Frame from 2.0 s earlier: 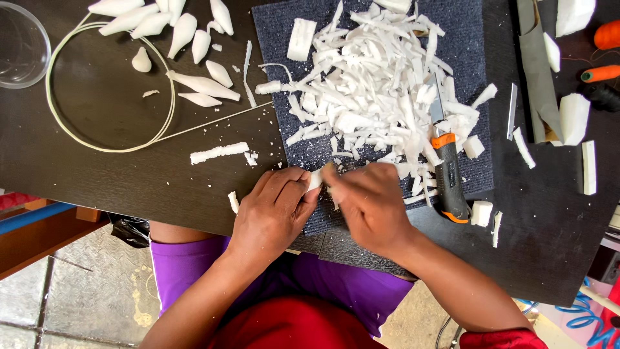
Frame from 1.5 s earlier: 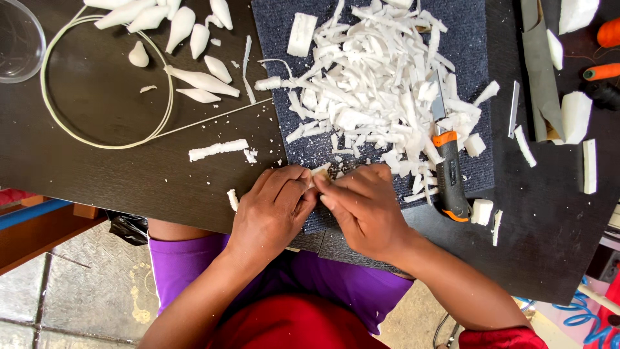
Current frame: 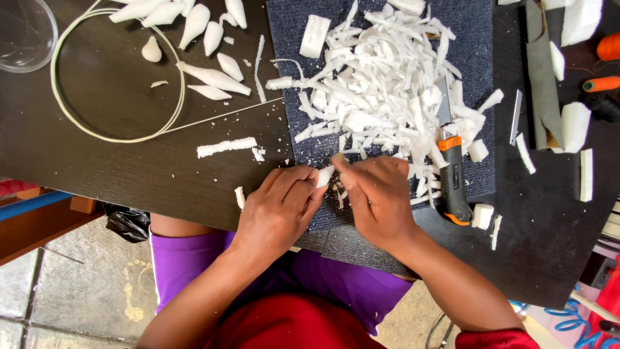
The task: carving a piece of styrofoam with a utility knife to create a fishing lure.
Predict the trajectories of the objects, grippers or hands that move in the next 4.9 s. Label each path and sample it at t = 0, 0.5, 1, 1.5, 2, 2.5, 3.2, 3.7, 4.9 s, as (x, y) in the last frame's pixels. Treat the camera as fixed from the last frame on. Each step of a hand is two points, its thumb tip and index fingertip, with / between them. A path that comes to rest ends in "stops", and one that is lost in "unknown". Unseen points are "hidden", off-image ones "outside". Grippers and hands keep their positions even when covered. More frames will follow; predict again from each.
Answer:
small folded gray sandpaper piece: (340, 160) (328, 170) (329, 172) (343, 159) (345, 160) (332, 172) (326, 175) (339, 164) (332, 167)
right hand: (347, 183)/(327, 167) (342, 184)/(325, 170) (339, 184)/(323, 173) (355, 172)/(338, 156) (356, 175)/(340, 157) (337, 190)/(325, 179) (342, 191)/(326, 178) (347, 182)/(330, 165) (340, 186)/(325, 170)

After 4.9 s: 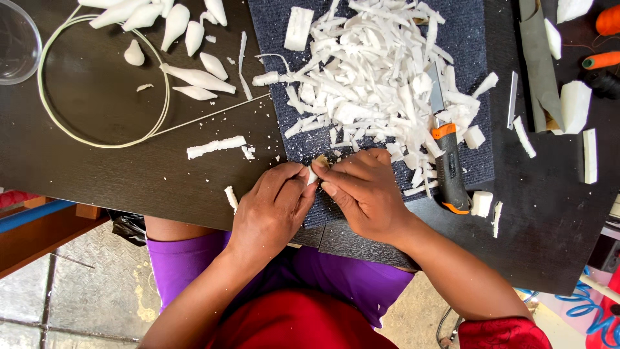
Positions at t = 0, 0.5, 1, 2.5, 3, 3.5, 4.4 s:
small folded gray sandpaper piece: (322, 163) (325, 155) (331, 153) (328, 151) stops
left hand: (313, 180)/(304, 184) (313, 179)/(303, 184) (312, 180)/(301, 170) (311, 177)/(297, 169) (314, 180)/(300, 166) (311, 179)/(300, 168) (310, 179)/(301, 171)
right hand: (331, 181)/(315, 166) (337, 174)/(320, 158) (341, 171)/(326, 151) (343, 174)/(323, 156) (332, 174)/(317, 154) (333, 172)/(320, 150) (335, 175)/(318, 157)

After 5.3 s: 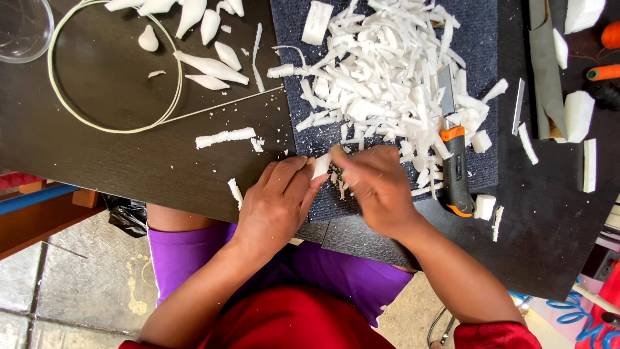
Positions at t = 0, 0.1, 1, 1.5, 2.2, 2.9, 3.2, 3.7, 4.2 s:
white teardrop-shaped styrofoam piece: (321, 166) (321, 165) (318, 162) (347, 144) (367, 129) (364, 122) (363, 124) (367, 129) (366, 131)
small folded gray sandpaper piece: (337, 151) (346, 143) (358, 150) (383, 142) (391, 133) (391, 126) (392, 129) (388, 132) (380, 132)
left hand: (319, 174)/(311, 166) (320, 174)/(311, 165) (313, 172)/(309, 149) (332, 159)/(340, 126) (359, 148)/(365, 112) (355, 143)/(355, 105) (356, 144)/(353, 115) (363, 149)/(361, 122) (359, 148)/(357, 125)
right hand: (352, 175)/(331, 158) (362, 166)/(343, 144) (371, 166)/(357, 142) (397, 158)/(386, 131) (404, 147)/(399, 116) (405, 144)/(395, 115) (405, 147)/(397, 117) (402, 147)/(394, 118) (390, 146)/(381, 125)

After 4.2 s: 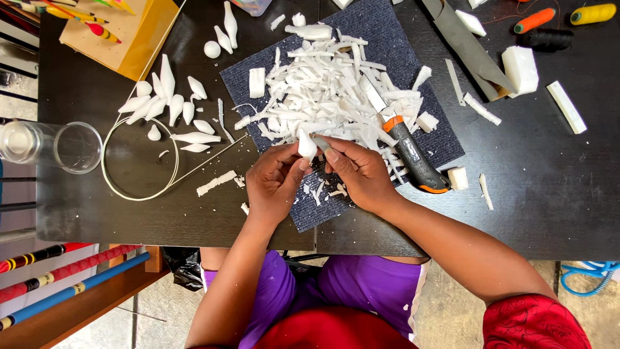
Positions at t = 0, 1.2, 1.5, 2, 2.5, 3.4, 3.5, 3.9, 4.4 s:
white teardrop-shaped styrofoam piece: (306, 146) (302, 146) (301, 146) (300, 150) (294, 159) (285, 171) (281, 172) (279, 157) (298, 130)
small folded gray sandpaper piece: (322, 144) (319, 150) (318, 150) (317, 152) (320, 148) (307, 160) (311, 160) (321, 152) (328, 141)
left hand: (305, 161)/(297, 144) (307, 163)/(290, 143) (299, 160)/(288, 140) (300, 161)/(287, 143) (295, 166)/(285, 152) (286, 179)/(278, 165) (283, 179)/(273, 166) (282, 167)/(271, 156) (289, 140)/(289, 129)
right hand: (333, 152)/(322, 138) (326, 159)/(318, 146) (326, 160)/(317, 146) (324, 161)/(315, 145) (332, 156)/(321, 141) (320, 168)/(310, 153) (322, 167)/(312, 152) (331, 161)/(318, 143) (337, 150)/(327, 132)

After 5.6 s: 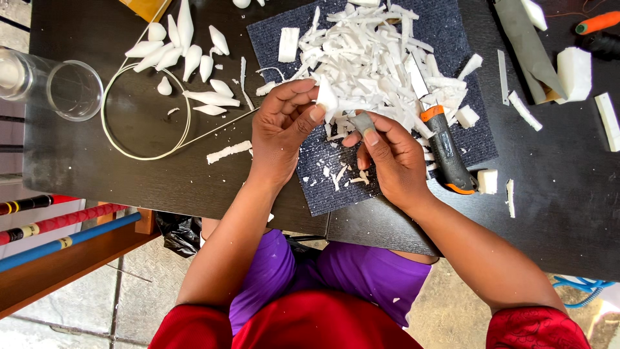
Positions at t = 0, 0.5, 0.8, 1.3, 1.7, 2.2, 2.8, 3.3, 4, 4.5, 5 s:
left hand: (320, 109)/(307, 83) (321, 111)/(309, 86) (321, 111)/(310, 89) (319, 110)/(310, 89) (321, 112)/(306, 73) (321, 109)/(308, 88) (306, 101)/(307, 99) (314, 104)/(313, 95) (310, 106)/(317, 88) (309, 106)/(317, 90) (313, 109)/(315, 99)
right hand: (370, 134)/(360, 114) (369, 135)/(360, 113) (369, 135)/(360, 114) (369, 135)/(359, 113) (367, 136)/(356, 115) (367, 135)/(358, 113) (368, 135)/(359, 113) (364, 138)/(354, 119) (360, 141)/(352, 123) stops

